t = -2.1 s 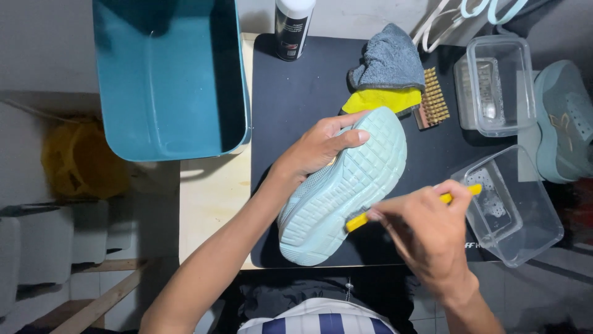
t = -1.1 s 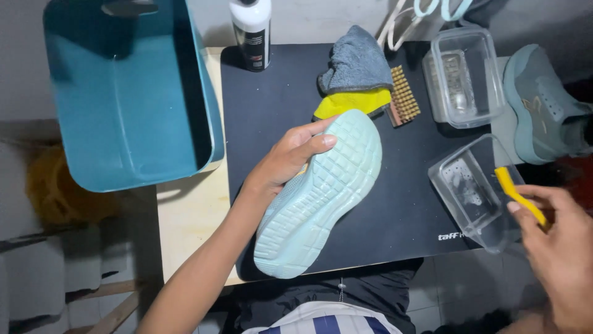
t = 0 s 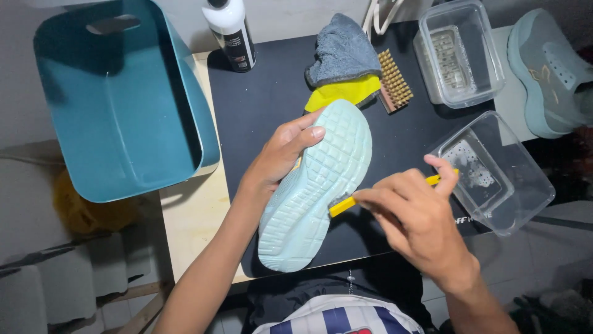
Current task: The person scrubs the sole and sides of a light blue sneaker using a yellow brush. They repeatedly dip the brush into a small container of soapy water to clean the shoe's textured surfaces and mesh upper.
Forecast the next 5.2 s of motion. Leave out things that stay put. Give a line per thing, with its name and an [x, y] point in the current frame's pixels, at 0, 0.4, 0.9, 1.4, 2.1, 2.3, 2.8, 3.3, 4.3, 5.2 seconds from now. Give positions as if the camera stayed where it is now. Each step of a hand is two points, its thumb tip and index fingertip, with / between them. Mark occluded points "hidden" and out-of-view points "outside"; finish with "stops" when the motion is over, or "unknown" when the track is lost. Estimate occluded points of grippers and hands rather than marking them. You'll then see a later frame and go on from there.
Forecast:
small yellow brush: [394, 192] [392, 177] [377, 182] [353, 204] [354, 192] [328, 223] [352, 193] [366, 179] [348, 229] [344, 238]
left hand: [323, 129]/[337, 110] [322, 130]/[335, 108] [322, 130]/[336, 110] [319, 127]/[334, 108] [315, 125]/[333, 116] stops
right hand: [369, 203]/[357, 199] [367, 187]/[358, 189] [349, 194]/[342, 198] [326, 214]/[320, 217] [322, 193]/[320, 200] [302, 229]/[294, 235] [313, 197]/[315, 200] [336, 179]/[329, 185] [321, 237]/[315, 245] [315, 249]/[312, 250]

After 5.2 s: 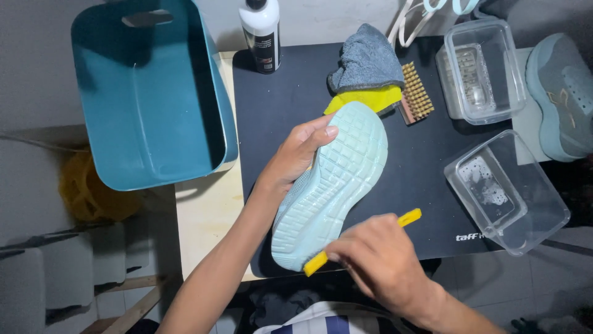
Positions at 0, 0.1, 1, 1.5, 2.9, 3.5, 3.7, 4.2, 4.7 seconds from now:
light blue sneaker: [330, 186] [328, 187] [326, 184] [328, 177] [332, 139] [338, 149] [335, 152] [320, 160] [311, 163]
small yellow brush: [363, 241] [389, 207] [395, 208] [398, 201] [403, 213] [407, 207] [398, 207] [387, 218] [372, 205]
left hand: [336, 128]/[354, 117] [335, 127]/[354, 119] [333, 123]/[351, 122] [329, 121]/[338, 95] [324, 127]/[285, 85] [337, 150]/[304, 134] [333, 150]/[302, 138] [314, 157]/[287, 164] [315, 170]/[291, 183]
right hand: [334, 251]/[331, 252] [353, 211]/[354, 208] [363, 207]/[360, 210] [374, 192]/[369, 199] [404, 212]/[398, 205] [405, 208]/[395, 197] [393, 204]/[388, 185] [379, 216]/[385, 220] [363, 199]/[375, 211]

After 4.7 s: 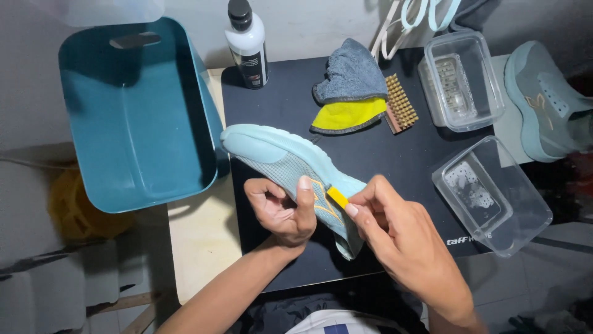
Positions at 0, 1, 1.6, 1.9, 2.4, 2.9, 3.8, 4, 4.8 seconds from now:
light blue sneaker: [298, 176] [308, 181] [313, 177] [319, 160] [331, 146] [329, 138] [333, 143] [321, 133] [322, 132]
small yellow brush: [359, 214] [397, 236] [406, 206] [399, 198] [387, 194] [448, 194] [499, 203] [525, 202] [395, 229]
left hand: [303, 183]/[280, 197] [288, 175]/[270, 184] [285, 164]/[268, 167] [280, 143]/[280, 124] [308, 146]/[315, 114] [318, 162]/[318, 113] [327, 175]/[319, 118] [326, 172]/[304, 115] [329, 157]/[298, 111]
right hand: [351, 209]/[363, 220] [393, 232]/[392, 235] [382, 231]/[400, 182] [372, 232]/[405, 162] [352, 225]/[396, 160] [437, 198]/[450, 165] [488, 206]/[488, 185] [512, 193]/[515, 179] [366, 220]/[365, 216]

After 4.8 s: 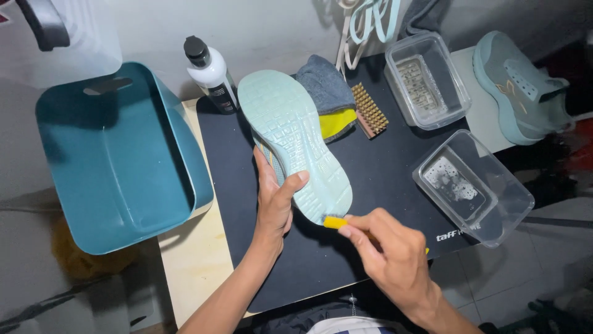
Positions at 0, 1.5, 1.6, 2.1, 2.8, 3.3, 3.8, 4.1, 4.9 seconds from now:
light blue sneaker: [296, 148] [297, 149] [296, 148] [296, 149] [292, 149] [294, 153] [308, 157] [318, 162] [324, 174]
small yellow brush: [375, 236] [384, 222] [380, 209] [373, 229] [377, 217] [371, 222] [377, 216] [357, 236] [351, 206]
left hand: [304, 173]/[272, 131] [304, 174]/[273, 133] [305, 173]/[273, 132] [304, 171]/[272, 134] [298, 170]/[269, 135] [296, 173]/[272, 131] [305, 180]/[293, 128] [310, 181]/[303, 130] [315, 178]/[319, 141]
right hand: [346, 229]/[346, 225] [355, 213]/[355, 210] [363, 203]/[365, 201] [342, 226]/[344, 223] [357, 214]/[361, 209] [349, 220]/[351, 214] [348, 211]/[346, 208] [321, 239]/[326, 235] [316, 221]/[315, 213]

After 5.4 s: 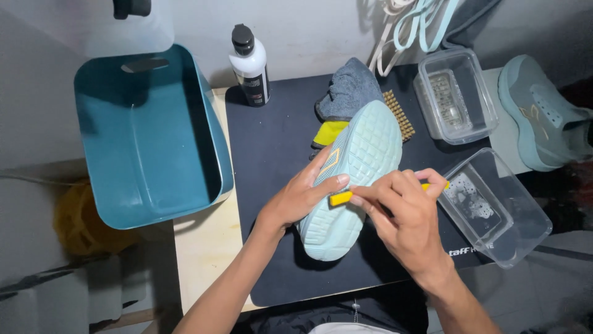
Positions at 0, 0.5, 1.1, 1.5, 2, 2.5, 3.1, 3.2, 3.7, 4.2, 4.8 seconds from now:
light blue sneaker: [351, 178] [353, 179] [353, 180] [352, 181] [352, 183] [337, 175] [352, 201] [355, 206] [364, 209] [350, 226] [345, 231]
small yellow brush: [389, 192] [367, 223] [395, 197] [385, 211] [411, 191] [418, 208] [510, 228] [503, 230] [483, 214] [531, 224] [526, 228]
left hand: [346, 175]/[349, 141] [348, 176]/[351, 147] [349, 174]/[348, 157] [350, 175]/[347, 158] [352, 177]/[348, 158] [318, 169]/[340, 145] [335, 213]/[355, 168] [340, 220]/[358, 173] [347, 229]/[360, 175] [354, 236]/[345, 200] [352, 238]/[343, 201]
right hand: [352, 196]/[353, 195] [338, 230]/[334, 227] [360, 195]/[361, 193] [348, 211]/[350, 211] [395, 181]/[395, 184] [417, 213]/[411, 199] [510, 233]/[509, 217] [508, 237]/[506, 219] [479, 220]/[474, 201] [522, 223]/[514, 207] [502, 217]/[497, 206]

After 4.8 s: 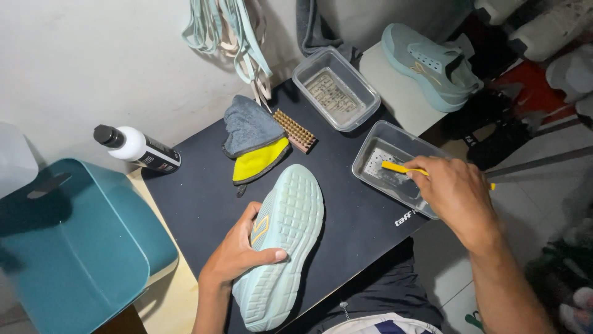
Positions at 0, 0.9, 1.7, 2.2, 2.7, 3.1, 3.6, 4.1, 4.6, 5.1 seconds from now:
small yellow brush: [435, 175] [326, 212] [389, 208] [471, 167] [472, 177] [467, 176] [471, 167] [426, 168] [416, 157] [411, 159]
clear plastic container of soapy water: [408, 169] [408, 169] [408, 169] [403, 172] [399, 165] [399, 166] [397, 159] stops
left hand: [284, 253]/[275, 220] [283, 252]/[284, 201] stops
right hand: [413, 174]/[408, 166] [315, 209]/[297, 190] [368, 224]/[370, 185] [449, 167]/[455, 168] [446, 171]/[451, 179] [443, 169]/[444, 184] [480, 162]/[468, 157] [431, 171]/[424, 164] [410, 157]/[406, 141] [408, 157]/[401, 144]

